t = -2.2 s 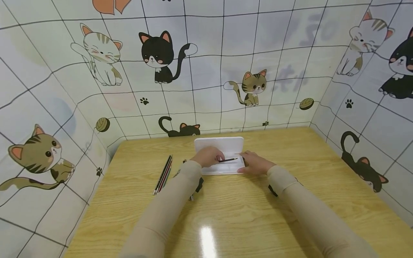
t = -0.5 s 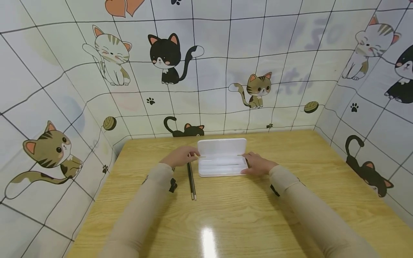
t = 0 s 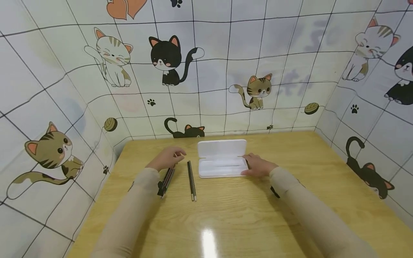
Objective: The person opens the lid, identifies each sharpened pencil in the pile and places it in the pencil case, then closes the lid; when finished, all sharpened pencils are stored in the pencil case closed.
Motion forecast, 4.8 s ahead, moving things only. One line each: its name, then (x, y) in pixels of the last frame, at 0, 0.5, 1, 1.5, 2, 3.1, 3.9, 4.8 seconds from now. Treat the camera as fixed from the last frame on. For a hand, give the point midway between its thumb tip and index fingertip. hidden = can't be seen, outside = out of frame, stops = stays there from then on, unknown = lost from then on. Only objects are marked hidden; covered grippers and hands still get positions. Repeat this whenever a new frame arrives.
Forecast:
light blue pencil: hidden hidden hidden (169, 181) (169, 181) (174, 184) stops
left hand: (187, 157) (179, 158) (178, 163) (175, 161) (173, 170) (181, 174) (184, 179) (183, 177)

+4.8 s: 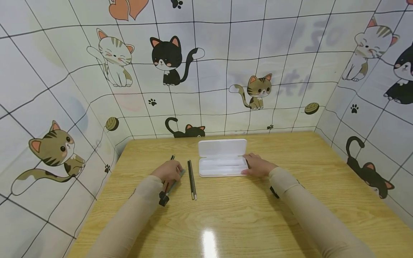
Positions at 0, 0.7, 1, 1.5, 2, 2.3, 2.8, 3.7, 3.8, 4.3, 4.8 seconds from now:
light blue pencil: (176, 183) (174, 175) (175, 173) (176, 169) (179, 163) (181, 161) (182, 157) (188, 151) (188, 151) (192, 150) (198, 150)
left hand: (183, 176) (182, 169) (183, 166) (184, 163) (187, 159) (189, 156) (189, 150) (192, 146) (192, 145) (195, 145) (201, 145)

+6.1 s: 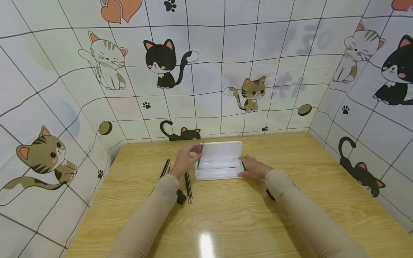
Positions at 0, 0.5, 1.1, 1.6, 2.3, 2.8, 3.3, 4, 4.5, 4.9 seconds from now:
light blue pencil: (200, 156) (203, 156) (207, 157) (210, 158) (214, 161) stops
left hand: (205, 151) (209, 154) (213, 154) (217, 156) (220, 162) (221, 165) (216, 161) (197, 159) (175, 159) (167, 161)

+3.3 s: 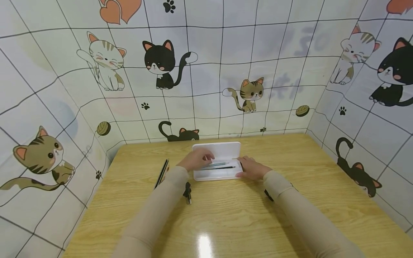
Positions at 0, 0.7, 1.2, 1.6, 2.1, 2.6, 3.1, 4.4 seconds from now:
black unsharpened pencil: (159, 177) (159, 177) (159, 177) (159, 177) (160, 179) (158, 178) (148, 181) (148, 181)
left hand: (215, 161) (195, 160) (174, 160) (165, 162) (170, 162) (168, 160) (161, 161) (167, 170)

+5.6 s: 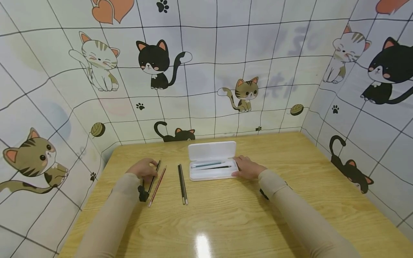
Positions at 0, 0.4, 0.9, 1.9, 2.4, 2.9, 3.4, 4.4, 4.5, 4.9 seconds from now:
black sharpened pencil: (154, 178) (152, 178) (151, 177) (151, 170) (152, 165) (154, 162) (156, 158) (161, 154) stops
left hand: (160, 171) (158, 170) (158, 168) (159, 160) (157, 154) (159, 152) (160, 149) (164, 147) stops

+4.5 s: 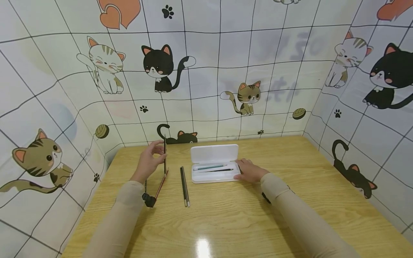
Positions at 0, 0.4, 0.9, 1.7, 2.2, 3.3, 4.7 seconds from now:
black sharpened pencil: (165, 156) (166, 154) (170, 154) (178, 153) (187, 151) (196, 155) (214, 158)
left hand: (168, 148) (169, 148) (173, 148) (182, 146) (190, 144) (200, 150) (217, 160)

